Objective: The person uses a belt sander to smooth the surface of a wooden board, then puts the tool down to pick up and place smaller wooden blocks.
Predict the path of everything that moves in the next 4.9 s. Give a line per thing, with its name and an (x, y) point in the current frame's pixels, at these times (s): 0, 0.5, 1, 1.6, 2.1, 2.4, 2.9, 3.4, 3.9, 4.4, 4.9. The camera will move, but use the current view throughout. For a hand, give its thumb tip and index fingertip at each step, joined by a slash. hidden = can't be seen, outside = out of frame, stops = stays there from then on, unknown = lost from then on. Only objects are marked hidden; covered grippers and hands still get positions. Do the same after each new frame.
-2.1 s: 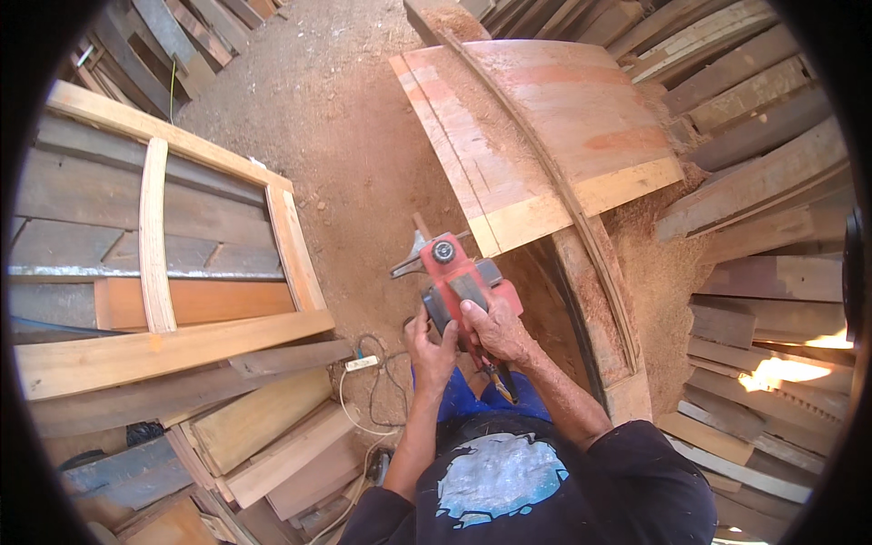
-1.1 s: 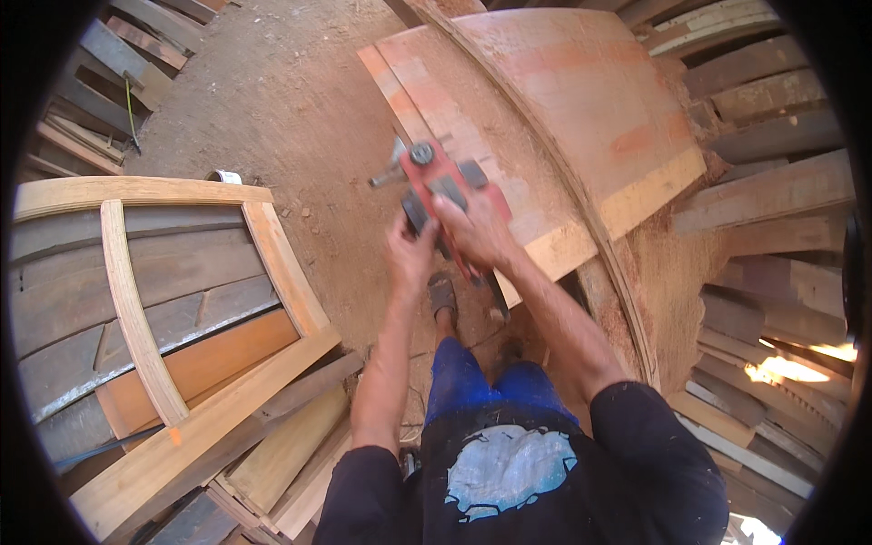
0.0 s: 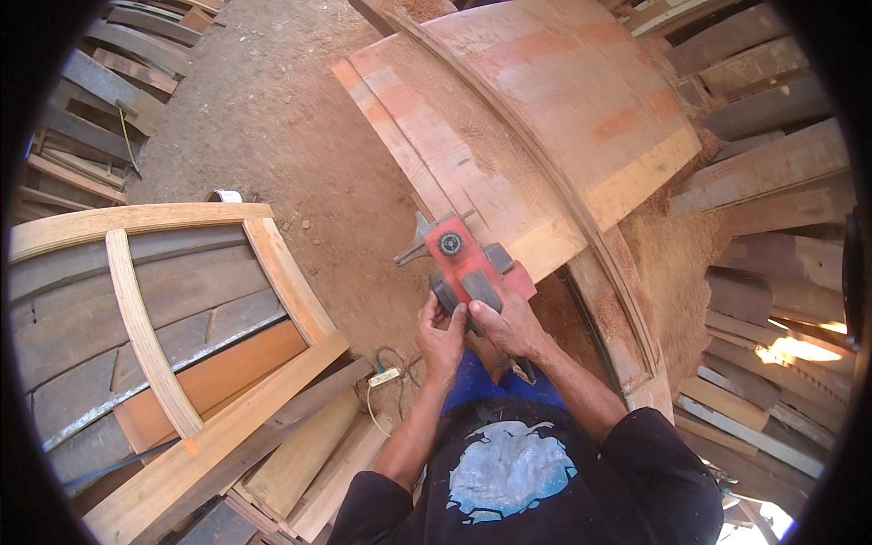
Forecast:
red electric planer/sander: (469, 272) (410, 179) (388, 144) (518, 208) (490, 265) (483, 302) (495, 313) (565, 290) (611, 421) (551, 388) (538, 335)
left hand: (462, 305)/(440, 290) (403, 214)/(390, 203) (321, 210)/(326, 207) (501, 286)/(504, 286) (485, 342)/(486, 349) (450, 341)/(444, 335) (429, 315)/(421, 306) (450, 221)/(451, 224) (463, 243)/(464, 241) (446, 261)/(448, 262) (461, 269)/(457, 254)
right hand: (472, 306)/(476, 290) (402, 195)/(424, 202) (390, 126)/(399, 151) (571, 174)/(537, 186) (541, 255)/(518, 265) (515, 309)/(500, 311) (528, 314)/(514, 315) (592, 311)/(579, 315) (616, 452)/(606, 431) (544, 397)/(548, 388) (531, 355)/(536, 353)

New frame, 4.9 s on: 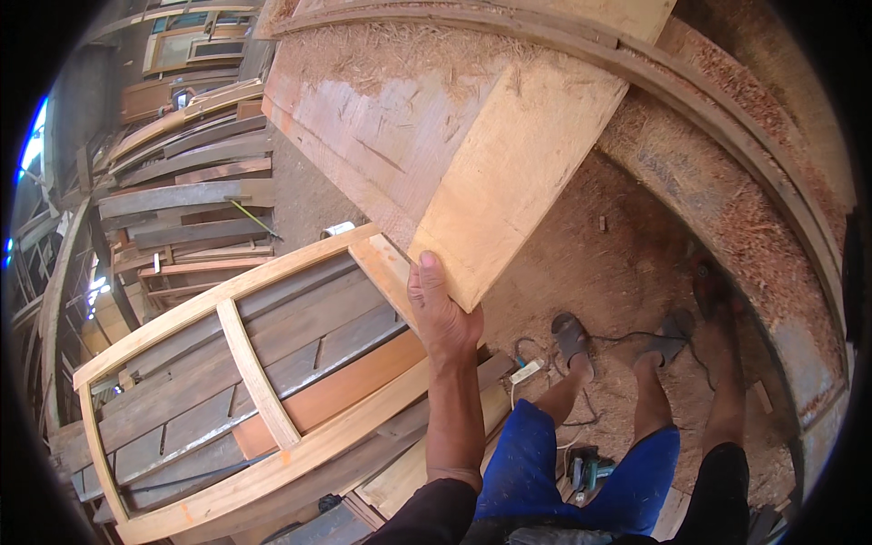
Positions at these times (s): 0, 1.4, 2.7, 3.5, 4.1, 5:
small grooved wooden block: hidden hidden (370, 509) (367, 515) (328, 530) (391, 450)
left hand: (420, 255)/(436, 227) (510, 424)/(510, 430) (391, 509)/(382, 518) (382, 522)/(375, 526) (328, 541)/(326, 520) (359, 450)/(372, 415)
right hand: (701, 321)/(709, 316) (682, 381)/(682, 395) (568, 356)/(572, 361) (512, 383)/(518, 386) (504, 394)/(514, 395) (677, 299)/(683, 271)

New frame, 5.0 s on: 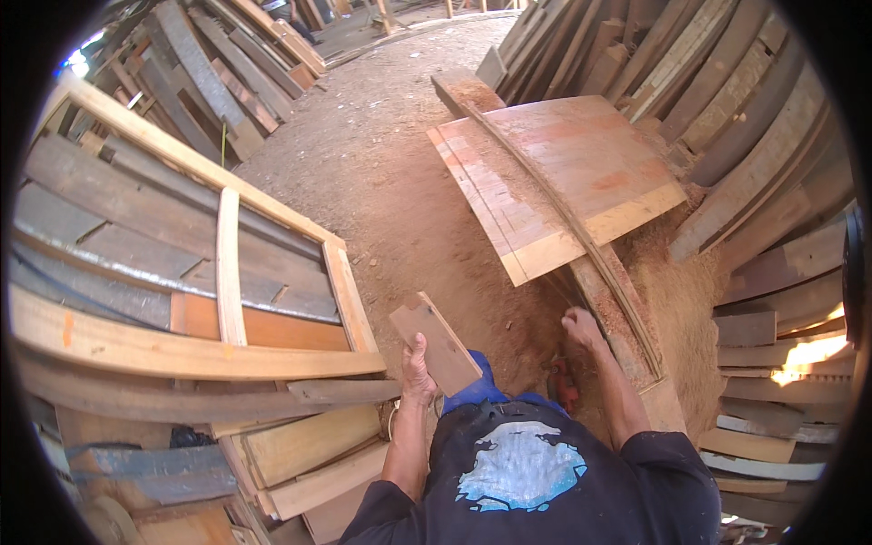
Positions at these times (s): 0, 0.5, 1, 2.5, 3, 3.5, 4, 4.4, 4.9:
small grooved wooden block: (436, 343) (472, 272) (443, 227) (456, 252) (487, 307) (422, 218) (438, 257) (467, 281) (474, 284)
left hand: (420, 335)/(424, 324) (468, 260)/(462, 261) (441, 211)/(431, 221) (462, 245)/(452, 246) (494, 302)/(482, 299) (417, 210)/(416, 213) (413, 249)/(443, 241) (467, 271)/(461, 274) (471, 271)/(470, 274)
right hand: (566, 318)/(567, 314) (539, 202)/(555, 195) (534, 209)/(552, 198) (531, 203)/(551, 197) stops

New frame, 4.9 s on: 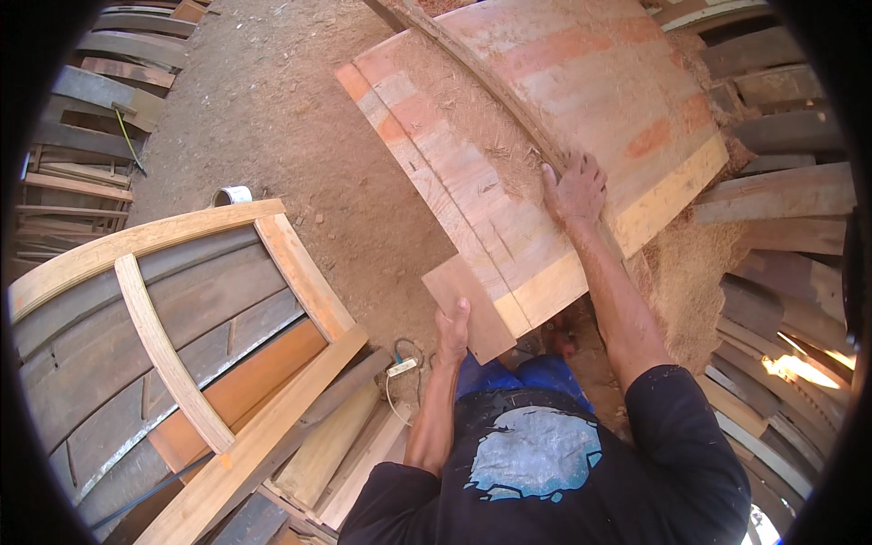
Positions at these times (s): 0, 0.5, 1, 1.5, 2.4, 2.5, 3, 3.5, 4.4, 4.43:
small grooved wooden block: (469, 309) (455, 284) (385, 182) (372, 161) (450, 276) (463, 294) (477, 315) (373, 161) (420, 385) (421, 391)
left hand: (464, 299)/(461, 284) (454, 275)/(449, 264) (374, 160)/(376, 168) (363, 135)/(370, 141) (456, 267)/(433, 253) (467, 286)/(444, 271) (482, 304)/(461, 292) (369, 142)/(368, 143) (410, 377)/(414, 368) (411, 381)/(415, 372)
right hand: (547, 169)/(576, 152) (548, 172)/(576, 154) (548, 178)/(577, 155) (553, 181)/(582, 162) (547, 166)/(577, 153) (544, 164)/(575, 150) (548, 167)/(577, 150) (551, 182)/(579, 160) (548, 196)/(570, 167) (550, 210)/(570, 179)

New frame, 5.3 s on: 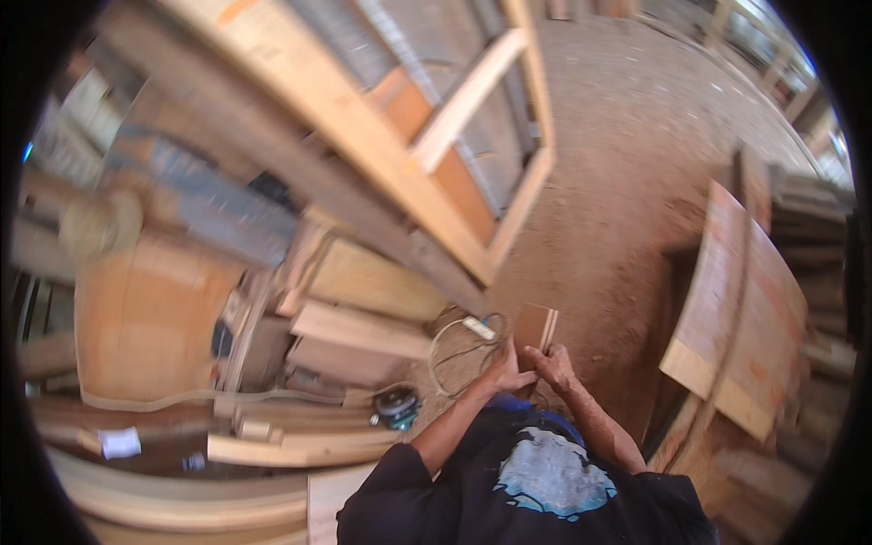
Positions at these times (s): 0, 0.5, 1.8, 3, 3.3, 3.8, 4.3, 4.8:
red electric planer/sander: (583, 440) (583, 440) (583, 440) (575, 441) (577, 442) (594, 441) (621, 358) (655, 374)
small grooved wooden block: (534, 335) (335, 300) hidden hidden hidden hidden hidden hidden
left hand: (535, 375)/(511, 331) (349, 319)/(320, 301) (636, 358)/(627, 346) (664, 338)/(661, 344) (651, 336)/(648, 338) (597, 386)/(585, 391) (593, 369)/(582, 346) (628, 386)/(618, 362)
right hand: (528, 352)/(530, 358) (507, 342)/(515, 336) (559, 446)/(552, 452) (551, 445)/(557, 446) (573, 438)/(569, 448) (584, 436)/(592, 430) (623, 368)/(618, 362) (658, 391)/(651, 390)

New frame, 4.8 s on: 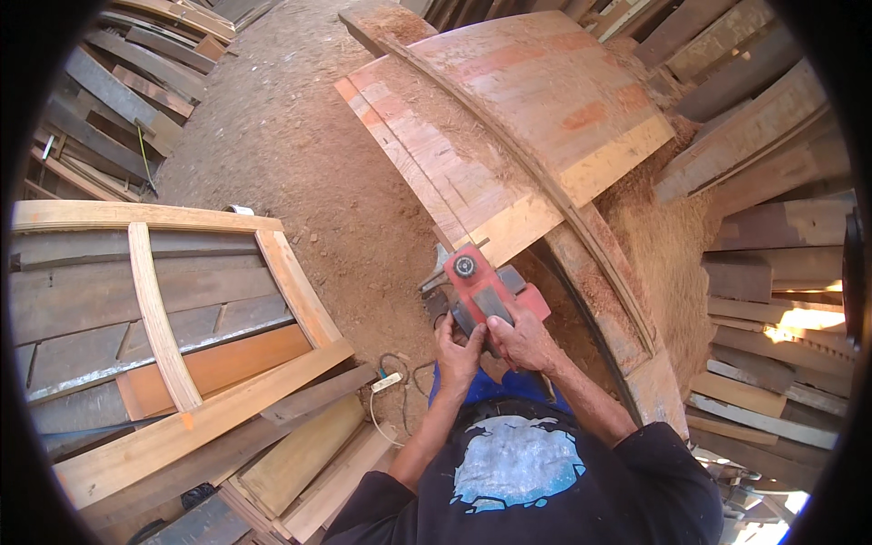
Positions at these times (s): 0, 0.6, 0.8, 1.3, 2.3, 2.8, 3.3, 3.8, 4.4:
red electric planer/sander: (482, 294) (462, 261) (449, 242) (441, 229) (434, 222) (399, 172) (558, 219) (517, 258) (483, 282)
left hand: (480, 325)/(454, 312) (463, 294)/(444, 279) (448, 270)/(433, 257) (436, 256)/(422, 243) (433, 250)/(419, 237) (377, 202)/(368, 193) (468, 236)/(468, 237) (475, 314)/(471, 312) (488, 314)/(448, 299)
right hand: (491, 318)/(491, 317) (469, 281)/(471, 280) (451, 259)/(456, 252) (439, 241)/(447, 241) (432, 236)/(444, 228) (405, 172)/(413, 191) (598, 213)/(565, 216) (546, 263)/(533, 270) (493, 299)/(492, 302)

